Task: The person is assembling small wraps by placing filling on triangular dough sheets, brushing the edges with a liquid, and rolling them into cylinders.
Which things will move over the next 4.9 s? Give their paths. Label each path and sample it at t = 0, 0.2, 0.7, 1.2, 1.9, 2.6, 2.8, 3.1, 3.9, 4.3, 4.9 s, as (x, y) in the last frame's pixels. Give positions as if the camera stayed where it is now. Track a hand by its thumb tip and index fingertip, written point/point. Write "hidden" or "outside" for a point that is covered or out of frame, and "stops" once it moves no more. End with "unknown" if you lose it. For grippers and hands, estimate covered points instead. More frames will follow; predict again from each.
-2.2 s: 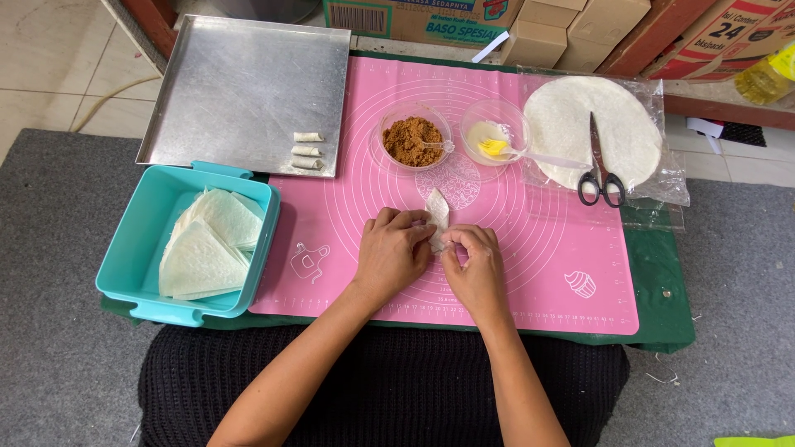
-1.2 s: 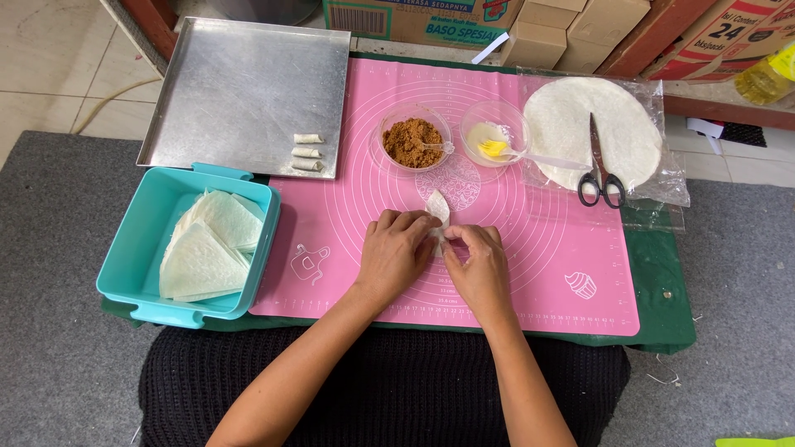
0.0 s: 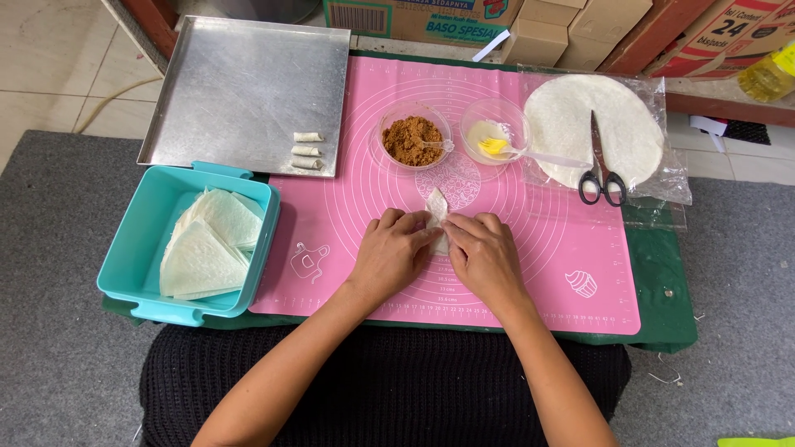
right hand: (451, 241)/(440, 229) (454, 244)/(441, 227) (450, 253)/(439, 246) (449, 254)/(445, 252) (452, 246)/(447, 244) (450, 240)/(447, 238) (449, 239)/(448, 235) (448, 240)/(448, 231) (451, 243)/(447, 240) (454, 239)/(448, 232) (452, 237)/(447, 230)

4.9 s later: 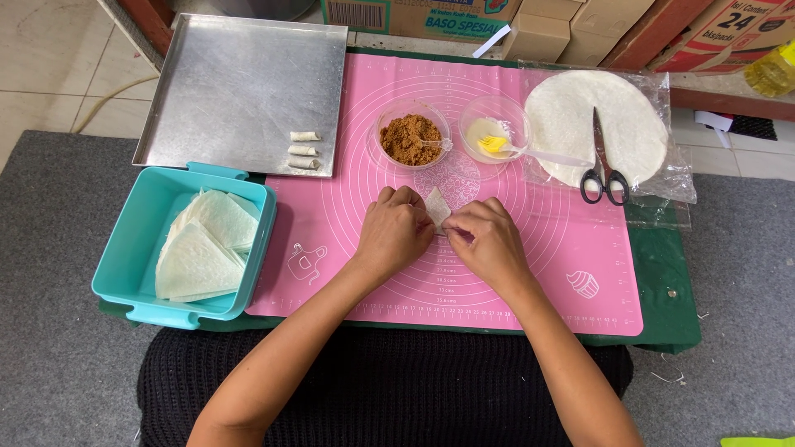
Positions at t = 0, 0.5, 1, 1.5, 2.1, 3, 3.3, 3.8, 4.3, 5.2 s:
left hand: (430, 230)/(427, 229) (426, 232)/(429, 227) (427, 233)/(430, 227) (426, 230)/(427, 222) (429, 225)/(431, 218) (429, 218)/(432, 212) (429, 220)/(433, 208) (430, 215)/(432, 208) (430, 223)/(430, 211) (431, 221)/(431, 215)
right hand: (451, 235)/(446, 228) (444, 237)/(445, 231) (446, 236)/(444, 228) (446, 228)/(448, 227) (448, 227)/(446, 224) (447, 223)/(446, 219) (445, 219)/(446, 217) (450, 222)/(446, 212) (447, 223)/(452, 218) (446, 222)/(453, 219)

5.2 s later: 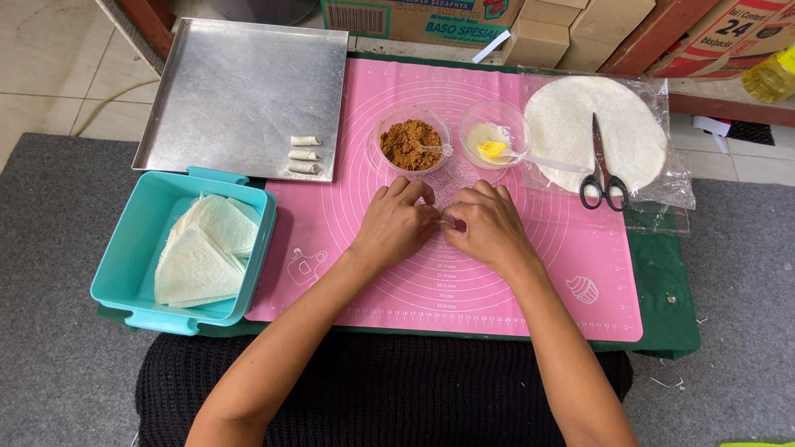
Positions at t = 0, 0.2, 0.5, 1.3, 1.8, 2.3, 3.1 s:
left hand: (432, 226)/(432, 220) (431, 226)/(431, 219) (433, 222)/(433, 216) (433, 216)/(433, 210) stops

